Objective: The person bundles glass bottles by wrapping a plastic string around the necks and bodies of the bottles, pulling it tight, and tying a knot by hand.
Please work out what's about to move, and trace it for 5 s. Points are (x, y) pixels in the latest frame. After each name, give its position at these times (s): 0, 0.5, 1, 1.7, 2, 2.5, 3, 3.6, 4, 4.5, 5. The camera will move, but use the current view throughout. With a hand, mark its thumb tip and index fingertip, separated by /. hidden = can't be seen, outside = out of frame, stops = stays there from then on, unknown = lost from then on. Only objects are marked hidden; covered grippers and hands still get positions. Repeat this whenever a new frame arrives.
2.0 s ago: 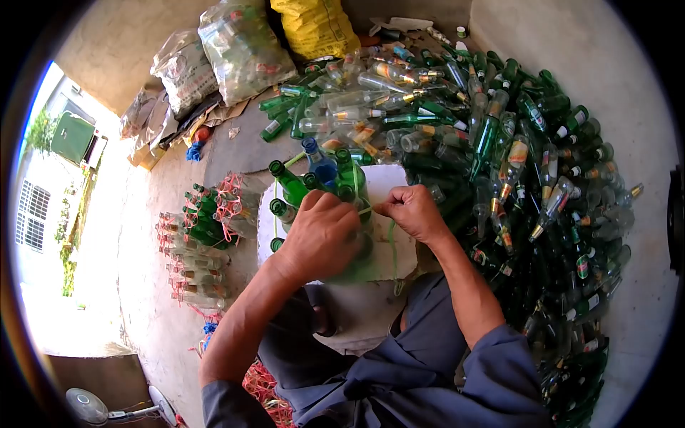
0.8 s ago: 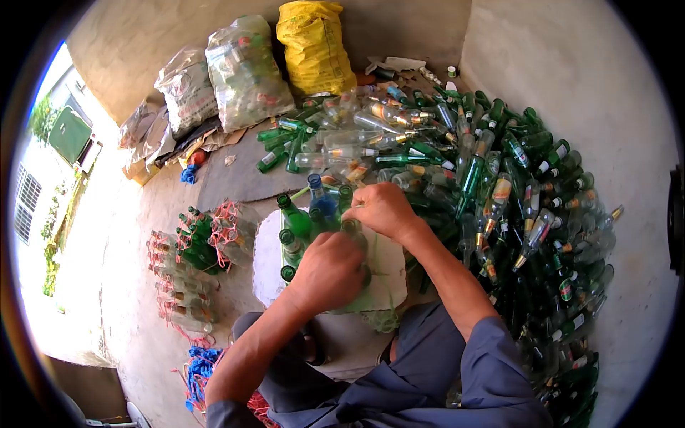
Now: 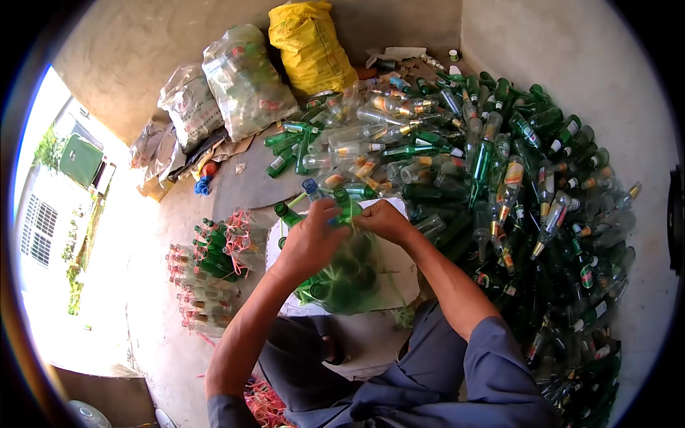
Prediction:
light green plastic string: (372, 244) (374, 244) (379, 244) (369, 242) (367, 239) (383, 235) (386, 235) (393, 236) (394, 241) (397, 257) (393, 259)
left hand: (344, 232)/(333, 203) (352, 241)/(341, 210) (336, 237)/(333, 218) (296, 215)/(297, 212) (300, 210)/(305, 208) (320, 222)/(320, 212) (353, 239)/(353, 224) (352, 236)/(347, 225) (349, 233)/(349, 221) (398, 326)/(396, 316) (374, 340)/(375, 340)
right hand: (350, 222)/(360, 229) (350, 229)/(369, 231) (360, 228)/(369, 229) (352, 224)/(356, 230) (354, 220)/(358, 226) (369, 207)/(370, 213) (365, 196)/(370, 206) (371, 193)/(377, 205) (376, 192)/(381, 204) (377, 197)/(382, 203) (377, 198)/(384, 206)

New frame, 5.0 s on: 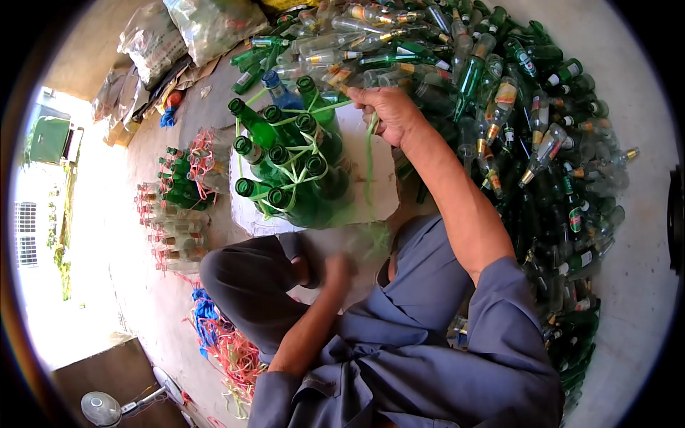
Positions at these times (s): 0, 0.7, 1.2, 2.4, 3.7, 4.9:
light green plastic string: (369, 166) (363, 173) (362, 180) (245, 259) (251, 267) (186, 258)
left hand: (351, 260)/(351, 261) (324, 276)/(323, 273) (355, 237)/(347, 225) (199, 276)/(205, 274) (226, 292)/(229, 290) (128, 265)/(126, 257)
right hand: (349, 89)/(357, 100) (347, 95)/(361, 104) (348, 98)/(362, 109) (351, 97)/(364, 107) (350, 98)/(365, 109) (347, 103)/(362, 113)

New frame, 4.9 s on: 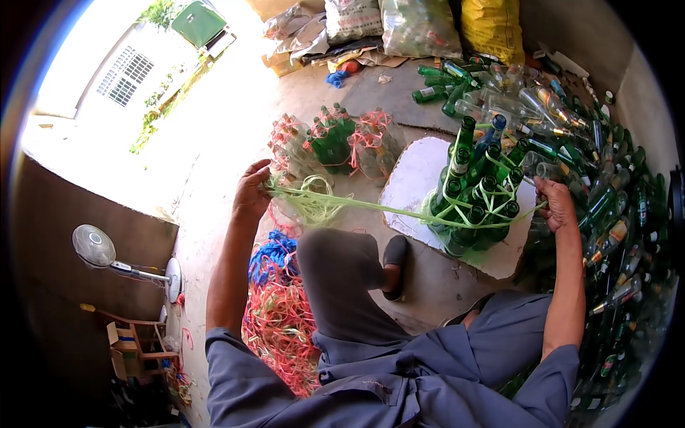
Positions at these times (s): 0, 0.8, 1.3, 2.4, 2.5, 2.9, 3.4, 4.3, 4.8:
light green plastic string: (348, 203) (342, 218) (335, 204) (336, 238) (337, 249) (333, 256) (330, 261) (369, 267) (376, 266)
left hand: (267, 167)/(269, 159) (258, 205)/(262, 194) (233, 185)/(236, 178) (226, 217)/(230, 213) (235, 225)/(237, 223) (239, 234)/(242, 232) (233, 242)/(240, 237) (242, 257)/(246, 247) (246, 260)/(251, 251)
right hand: (537, 176)/(541, 190) (536, 175)/(540, 189) (531, 178)/(536, 190) (531, 176)/(535, 189) (532, 177)/(536, 190) (533, 183)/(532, 192) (521, 204)/(521, 207) (515, 216)/(514, 220) (511, 218)/(512, 222)

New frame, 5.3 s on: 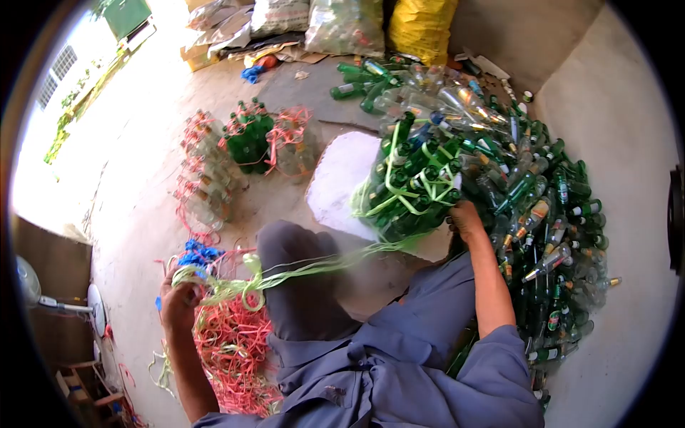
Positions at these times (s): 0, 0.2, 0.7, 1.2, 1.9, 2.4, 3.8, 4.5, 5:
light green plastic string: (310, 269) (295, 272) (331, 263) (377, 247) (399, 258) (415, 273) (433, 232) stops
left hand: (187, 282)/(185, 266) (189, 283)/(190, 272) (194, 292)/(193, 262) (358, 279)/(363, 244) (457, 251)/(462, 225) (445, 282)/(447, 281) (457, 169)/(462, 163) (455, 177)/(461, 161) (450, 177)/(457, 162)
right hand: (446, 208)/(445, 212) (448, 207)/(444, 211) (463, 196)/(457, 197) (484, 201)/(477, 200) (497, 207)/(487, 210) (460, 193)/(454, 194) (455, 165)/(452, 167) (454, 169)/(453, 176) (462, 163)/(466, 170)

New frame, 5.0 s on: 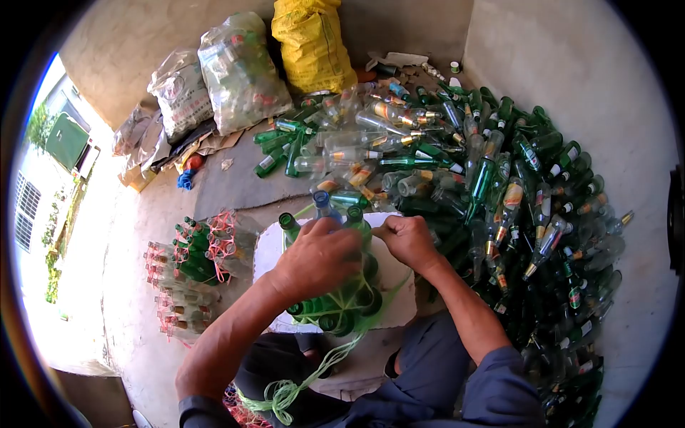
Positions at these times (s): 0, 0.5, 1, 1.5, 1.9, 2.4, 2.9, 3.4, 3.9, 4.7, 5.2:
light green plastic string: (355, 337) (355, 330) (357, 320) (362, 320) (359, 320) (360, 340) (376, 305) (369, 306) (370, 305) (374, 298) (377, 277)
left hand: (353, 270)/(355, 246) (355, 269)/(353, 251) (352, 261)/(353, 246) (347, 242)/(342, 231) (344, 235)/(340, 233) (327, 248)/(330, 244) (308, 248)/(310, 257) (313, 251)/(314, 248) (313, 248)/(312, 245) (319, 247)/(313, 235) (325, 245)/(317, 233)
right hand: (375, 228)/(385, 232) (369, 218)/(367, 215) (340, 194)/(327, 171) (339, 199)/(329, 190) (344, 216)/(348, 217) (346, 211)/(353, 214) (339, 199)/(345, 203) (335, 194)/(345, 193) (333, 196)/(343, 196) (341, 200)/(347, 201) (345, 173)/(352, 175)

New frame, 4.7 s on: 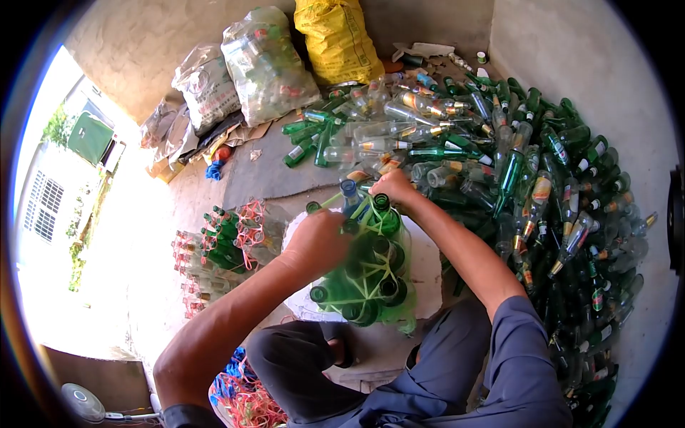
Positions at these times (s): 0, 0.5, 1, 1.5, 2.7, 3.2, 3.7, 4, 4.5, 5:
light green plastic string: (400, 289) (403, 267) (412, 260) (335, 272) (333, 261) (334, 262) (328, 264) (325, 272) (312, 279) (325, 286)
left hand: (346, 235)/(341, 224) (353, 234)/(345, 222) (348, 174)/(355, 181) (342, 189)/(349, 179) (337, 151)/(334, 145) (335, 146)/(332, 142) (337, 151)/(336, 144) (331, 168)/(330, 163) (306, 194)/(305, 191) (330, 204)/(334, 203)
right hand: (370, 190)/(376, 191) (373, 162)/(381, 165) (356, 149)/(359, 156) (334, 368)/(328, 344) (348, 234)/(371, 197) (350, 233)/(375, 203) (347, 235)/(380, 213) (347, 236)/(381, 214) (348, 233)/(377, 213) (329, 237)/(340, 226)

